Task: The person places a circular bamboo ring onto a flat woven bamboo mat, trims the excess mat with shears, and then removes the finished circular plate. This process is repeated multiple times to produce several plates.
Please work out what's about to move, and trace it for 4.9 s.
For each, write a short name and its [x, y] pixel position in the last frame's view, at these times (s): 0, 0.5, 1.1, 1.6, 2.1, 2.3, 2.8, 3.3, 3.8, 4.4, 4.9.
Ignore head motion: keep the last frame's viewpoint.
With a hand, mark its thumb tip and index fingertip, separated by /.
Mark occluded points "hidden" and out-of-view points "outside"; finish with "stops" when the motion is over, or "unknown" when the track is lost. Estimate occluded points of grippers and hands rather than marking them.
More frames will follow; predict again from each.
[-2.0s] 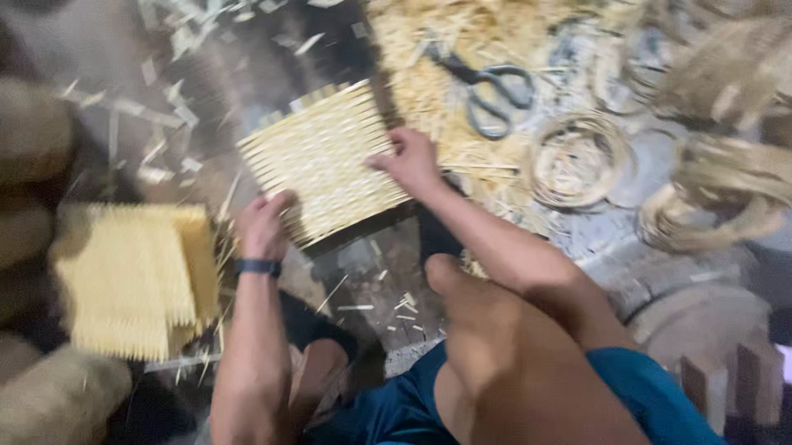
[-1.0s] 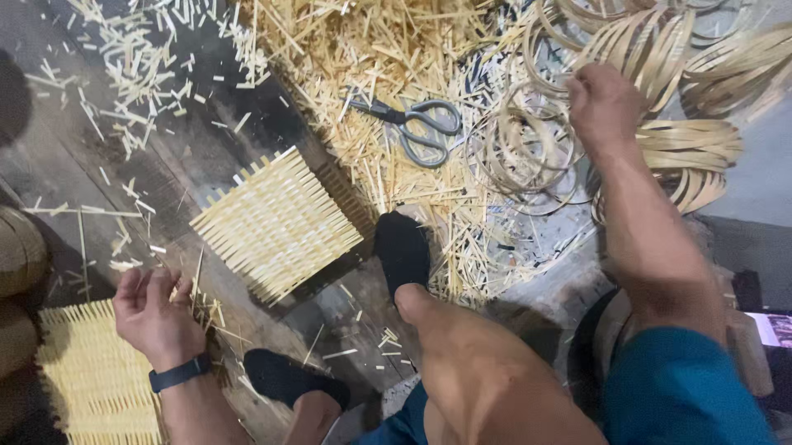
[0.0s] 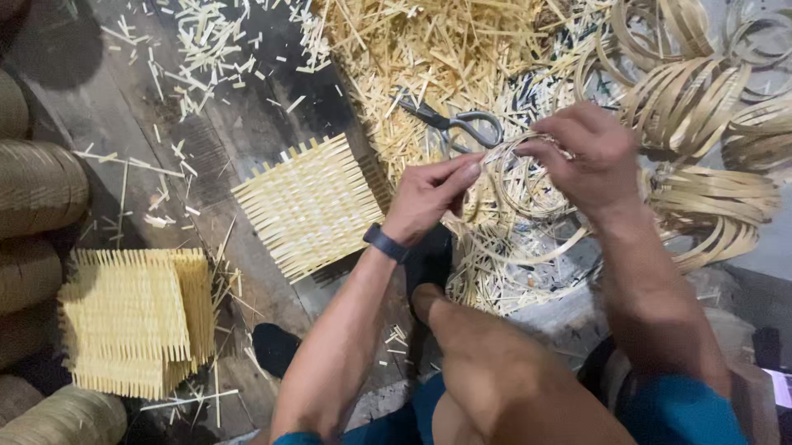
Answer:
woven bamboo mat: [309, 206] [309, 206] [309, 206] [309, 206] [309, 206] [309, 206] [309, 206] [309, 206] [309, 206] [333, 217] [336, 214]
thin bamboo ring: [526, 200] [422, 257] [353, 255] [315, 260] [329, 229] [332, 224] [330, 227] [340, 229] [336, 224] stops
left hand: [471, 175]/[478, 164] [366, 160]/[396, 211] [308, 212]/[304, 238] [238, 227]/[255, 249] [289, 237]/[280, 232] [291, 235]/[285, 230] [290, 234]/[283, 228] [299, 239]/[293, 234] [294, 234]/[286, 231] [305, 186]/[306, 182] [305, 183]/[305, 179]
right hand: [526, 134]/[538, 133] [386, 208]/[379, 196] [388, 196]/[393, 221] [356, 237]/[361, 237] [356, 205]/[361, 195] [364, 203]/[368, 195] [362, 205]/[366, 198] [370, 210]/[374, 202] [370, 202]/[377, 199] [352, 258]/[355, 272] [354, 251]/[359, 258]

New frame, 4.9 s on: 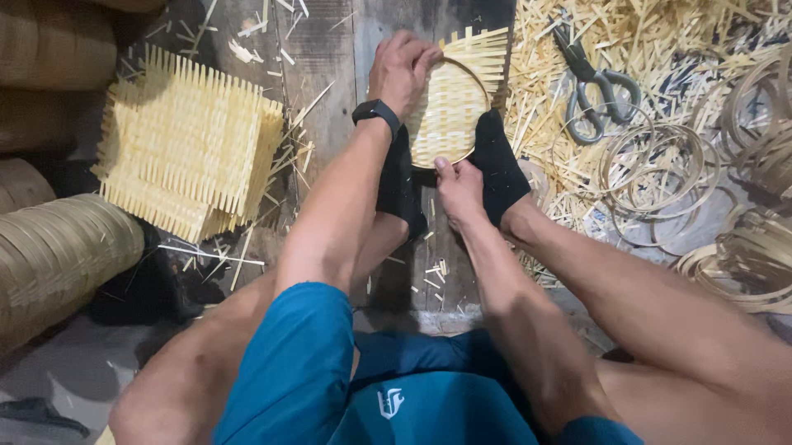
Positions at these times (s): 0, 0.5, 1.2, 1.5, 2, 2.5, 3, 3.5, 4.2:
woven bamboo mat: [443, 106] [436, 104] [451, 59] [443, 95] [454, 59] [460, 81] [461, 88] [470, 93] [473, 90]
thin bamboo ring: [441, 112] [435, 107] [445, 64] [441, 96] [451, 61] [458, 83] [459, 89] [469, 94] [471, 91]
grey-handled metal shears: [590, 82] [590, 82] [590, 82] [590, 82] [591, 68] [605, 101] [547, 118] [529, 85] [528, 78]
round wooden mold with block handle: hidden hidden hidden [440, 93] [451, 62] [458, 84] [459, 91] [468, 97] [472, 93]
left hand: [433, 52]/[433, 49] [431, 42]/[432, 43] [431, 84]/[425, 55] [420, 149]/[426, 137] [465, 104]/[468, 43] [475, 119]/[460, 60] [469, 125]/[446, 60] [462, 133]/[457, 52] [473, 117]/[466, 55]
right hand: [437, 157]/[435, 167] [443, 46]/[456, 48] [656, 123]/[661, 103] [563, 196]/[566, 170] [584, 117]/[610, 90] [578, 126]/[570, 139] [525, 138]/[549, 148] [542, 114]/[575, 97] [536, 102]/[570, 90]

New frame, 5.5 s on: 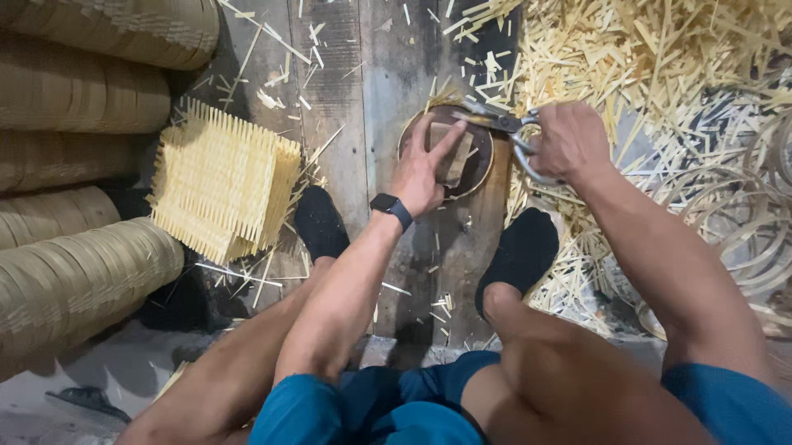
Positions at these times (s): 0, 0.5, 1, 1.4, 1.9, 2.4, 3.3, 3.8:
woven bamboo mat: [445, 152] [448, 153] [465, 157] [469, 165] [471, 172] [473, 172] [341, 43] outside
thin bamboo ring: [445, 152] [448, 153] [465, 156] [469, 165] [471, 171] [473, 172] [341, 43] outside
grey-handled metal shears: [512, 126] [528, 128] [593, 96] [599, 103] stops
round wooden mold with block handle: [448, 153] [450, 153] [467, 156] [471, 167] [472, 173] [478, 171] [517, 162] [491, 161]
left hand: [443, 191]/[459, 124] [451, 182]/[456, 127] [464, 164]/[448, 112] [450, 135]/[445, 122] [435, 177]/[427, 181] [437, 186]/[434, 174] [306, 72]/[318, 69] [282, 20]/[289, 34]
right hand: [543, 141]/[560, 127] [545, 139]/[563, 128] [581, 122]/[614, 127] [505, 146]/[513, 145] [510, 187]/[512, 191] [520, 175]/[534, 170] [515, 183]/[543, 133] [499, 158]/[508, 126]

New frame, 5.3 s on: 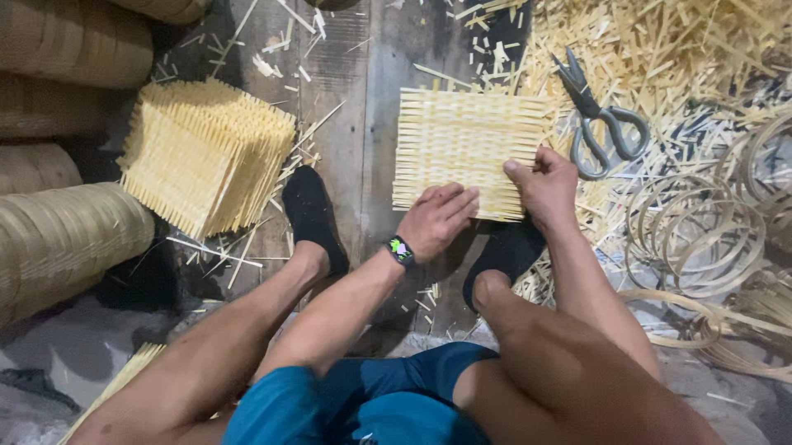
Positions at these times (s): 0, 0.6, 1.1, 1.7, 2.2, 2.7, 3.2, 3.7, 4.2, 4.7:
woven bamboo mat: [470, 153] [460, 134] [453, 138] stops
thin bamboo ring: hidden hidden hidden [615, 227] [530, 248] [512, 178] [489, 181] [472, 153] [450, 152] [455, 153]
left hand: [464, 222]/[476, 200] [403, 149]/[400, 141] [355, 122]/[329, 103] [577, 162]/[580, 146] [508, 141]/[518, 166] [467, 104]/[482, 128] [443, 101]/[429, 129] [401, 129]/[400, 115] [403, 148]/[395, 139] [406, 151]/[397, 145]
right hand: [505, 163]/[511, 152] [498, 152]/[514, 148] [738, 242]/[766, 250] [623, 188]/[631, 181] [533, 185]/[536, 174] [574, 126]/[580, 103] [555, 142]/[565, 178] [547, 156]/[556, 137] [500, 145]/[509, 137] [503, 147]/[512, 140]

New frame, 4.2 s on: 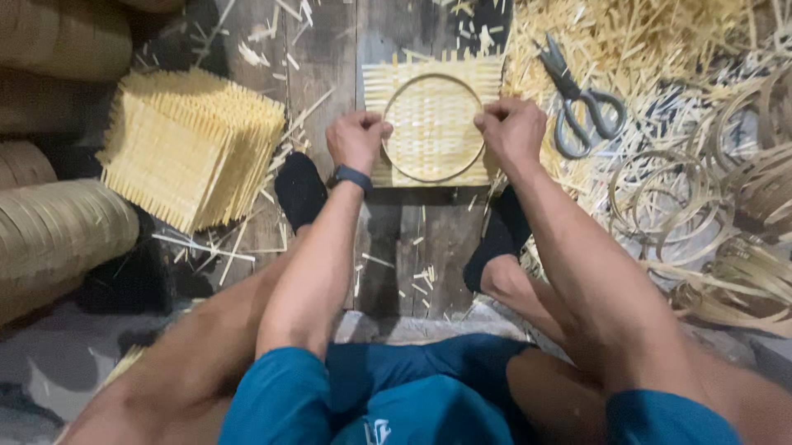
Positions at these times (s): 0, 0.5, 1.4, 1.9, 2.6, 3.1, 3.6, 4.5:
woven bamboo mat: [432, 122] [432, 122] [448, 122] [450, 110] [446, 106] [449, 107] [450, 105] [457, 108]
thin bamboo ring: [433, 127] [437, 130] [444, 130] [450, 115] [446, 106] [450, 107] [450, 105] [457, 108]
grey-handled metal shears: [573, 95] [573, 95] [573, 95] [573, 95] [573, 95] [572, 101] [544, 133] [505, 102]
round wooden mold with block handle: hidden hidden hidden hidden [445, 135] [446, 107] [451, 105] [458, 108]
left hand: [387, 125]/[378, 118] [389, 130]/[379, 125] [447, 69]/[446, 66] [441, 61]/[443, 59] [442, 98]/[444, 64] [445, 138]/[401, 89] [456, 132]/[457, 79] [474, 135]/[449, 77]
right hand: [481, 117]/[489, 110] [483, 121]/[491, 114] [438, 169]/[439, 186] [461, 79]/[473, 73] [609, 80]/[619, 83] [575, 157]/[598, 127] [536, 153]/[557, 147] [534, 121]/[555, 112]

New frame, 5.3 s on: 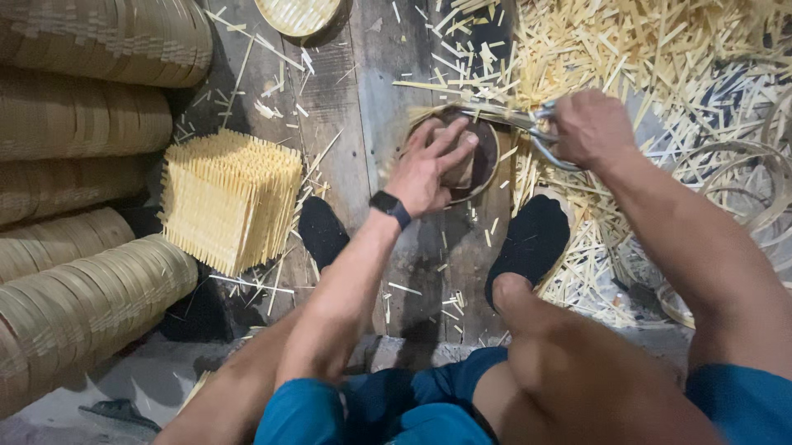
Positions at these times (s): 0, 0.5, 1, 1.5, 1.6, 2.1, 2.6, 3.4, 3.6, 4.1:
woven bamboo mat: [452, 153] [452, 149] [456, 148] [459, 148] [455, 148] [456, 148] [455, 153] [479, 167] [476, 161] [478, 157]
thin bamboo ring: [452, 153] [452, 149] [456, 148] [459, 148] [455, 148] [456, 148] [455, 153] [479, 167] [476, 161] [478, 157]
grey-handled metal shears: [526, 121] [531, 115] [527, 120] [526, 115] [534, 115] [528, 119] [520, 119] [618, 95] stops
round wooden mold with block handle: [453, 155] [455, 149] [458, 148] [460, 150] [457, 149] [458, 150] [456, 153] [479, 170] [474, 165] [477, 156]
left hand: [442, 192]/[479, 142] [453, 177]/[454, 119] [486, 165]/[445, 119] [482, 174]/[465, 120] [476, 181]/[470, 124] [471, 176]/[450, 111] [454, 195]/[478, 131] [473, 124]/[469, 117] [453, 107]/[439, 102] [434, 160]/[431, 161]
right hand: [554, 124]/[575, 122] [553, 127]/[575, 123] [541, 138]/[573, 110] [550, 133]/[581, 123] [551, 129]/[579, 122] [551, 134]/[584, 120] [548, 134]/[569, 122] [516, 148]/[524, 150] [518, 146]/[525, 148] [519, 165]/[521, 170]

